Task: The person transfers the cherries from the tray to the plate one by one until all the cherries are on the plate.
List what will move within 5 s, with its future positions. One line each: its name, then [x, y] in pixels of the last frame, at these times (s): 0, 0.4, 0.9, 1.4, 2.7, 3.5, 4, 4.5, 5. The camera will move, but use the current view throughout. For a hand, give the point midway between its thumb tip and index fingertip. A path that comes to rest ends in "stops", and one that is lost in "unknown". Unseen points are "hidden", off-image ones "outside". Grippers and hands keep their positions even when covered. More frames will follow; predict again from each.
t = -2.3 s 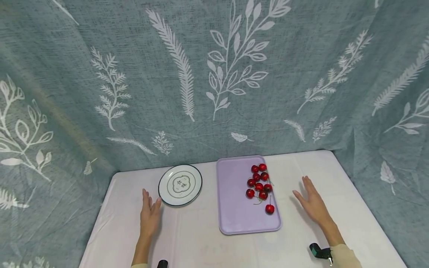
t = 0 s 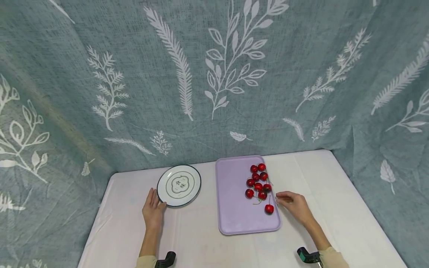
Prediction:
red cherry: [269, 209] [269, 209] [269, 209] [269, 209] [261, 204] [258, 200] [250, 192] [238, 183] [225, 177]
right hand: [266, 195] [265, 195] [263, 195] [261, 197] [258, 198] [257, 195] [250, 191] [238, 183] [226, 179]

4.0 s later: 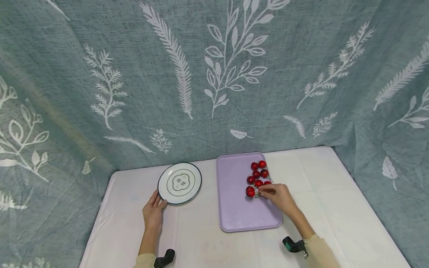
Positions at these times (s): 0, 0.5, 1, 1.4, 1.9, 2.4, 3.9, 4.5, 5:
red cherry: [250, 191] [238, 181] [225, 175] [207, 176] [193, 177] [178, 173] [170, 181] stops
right hand: [250, 190] [239, 182] [227, 178] [209, 177] [195, 177] [180, 174] [177, 167] [186, 160] [205, 153]

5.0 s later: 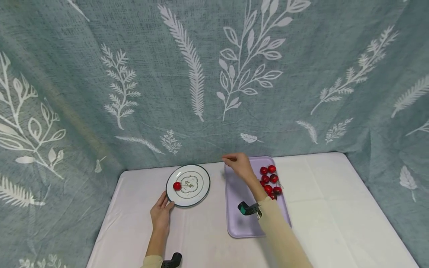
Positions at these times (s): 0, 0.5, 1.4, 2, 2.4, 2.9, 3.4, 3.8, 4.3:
right hand: [215, 157] [243, 162] [278, 173] [277, 181] stops

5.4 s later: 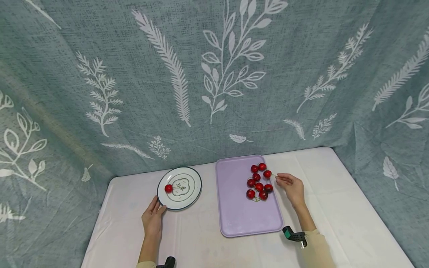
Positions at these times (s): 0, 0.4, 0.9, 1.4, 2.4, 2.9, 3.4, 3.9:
red cherry: [267, 174] [265, 174] [258, 171] [247, 171] [218, 178] [202, 185] [191, 188] [175, 195]
right hand: [267, 176] [264, 176] [259, 171] [249, 171] [221, 179] [205, 185] [192, 187] [178, 192]

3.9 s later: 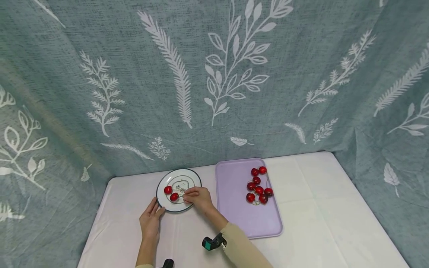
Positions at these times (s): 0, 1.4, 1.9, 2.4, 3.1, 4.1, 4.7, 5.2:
right hand: [177, 193] [175, 196] [176, 194] [185, 185] [221, 167] [258, 169] stops

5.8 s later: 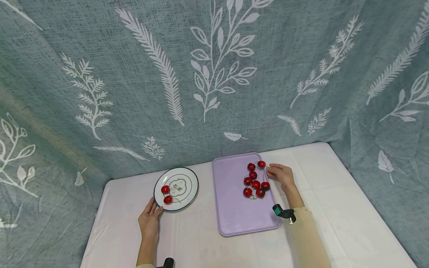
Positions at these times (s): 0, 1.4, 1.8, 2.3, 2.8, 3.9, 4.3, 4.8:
red cherry: [261, 165] [244, 165] [237, 165] [222, 170] [210, 174] [182, 190] [179, 193] [174, 197]
right hand: [258, 165] [242, 167] [234, 167] [219, 171] [209, 175] [182, 189] [179, 191] [175, 194]

